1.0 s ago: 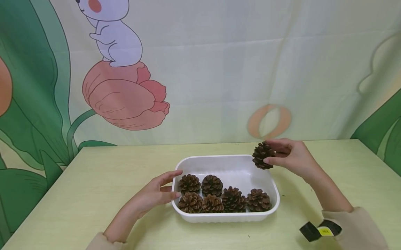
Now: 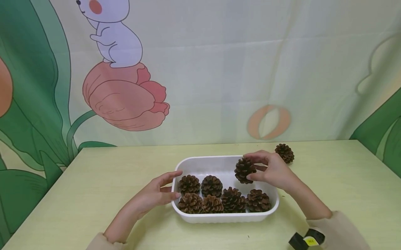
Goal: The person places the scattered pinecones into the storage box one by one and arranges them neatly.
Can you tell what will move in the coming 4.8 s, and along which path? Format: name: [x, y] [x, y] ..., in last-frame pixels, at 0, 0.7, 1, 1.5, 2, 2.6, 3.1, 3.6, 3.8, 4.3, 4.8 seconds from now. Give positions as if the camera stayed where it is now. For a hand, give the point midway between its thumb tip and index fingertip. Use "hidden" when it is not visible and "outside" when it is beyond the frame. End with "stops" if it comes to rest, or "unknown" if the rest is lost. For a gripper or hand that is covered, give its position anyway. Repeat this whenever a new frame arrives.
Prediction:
dark brown pinecone: [245, 171] [237, 175] [234, 178] [232, 180] stops
right hand: [242, 164] [234, 168] [231, 171] [231, 174] [230, 174] [239, 162] [253, 148] [265, 141] [270, 139] [276, 141] [275, 145]

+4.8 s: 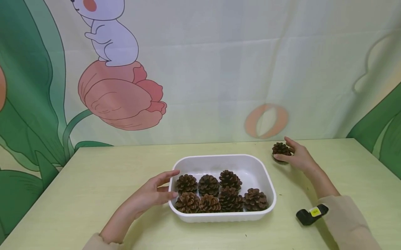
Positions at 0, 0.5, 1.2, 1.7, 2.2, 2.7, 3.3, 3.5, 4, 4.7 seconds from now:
round brown pinecone: [281, 152] [280, 153] [277, 152] [277, 148] [273, 145] [262, 151] [257, 161] [254, 165] [252, 173] [250, 179]
right hand: [273, 143] [270, 147] [268, 146] [269, 142] [266, 138] [256, 146] [251, 154] [249, 158] [246, 167] [245, 171]

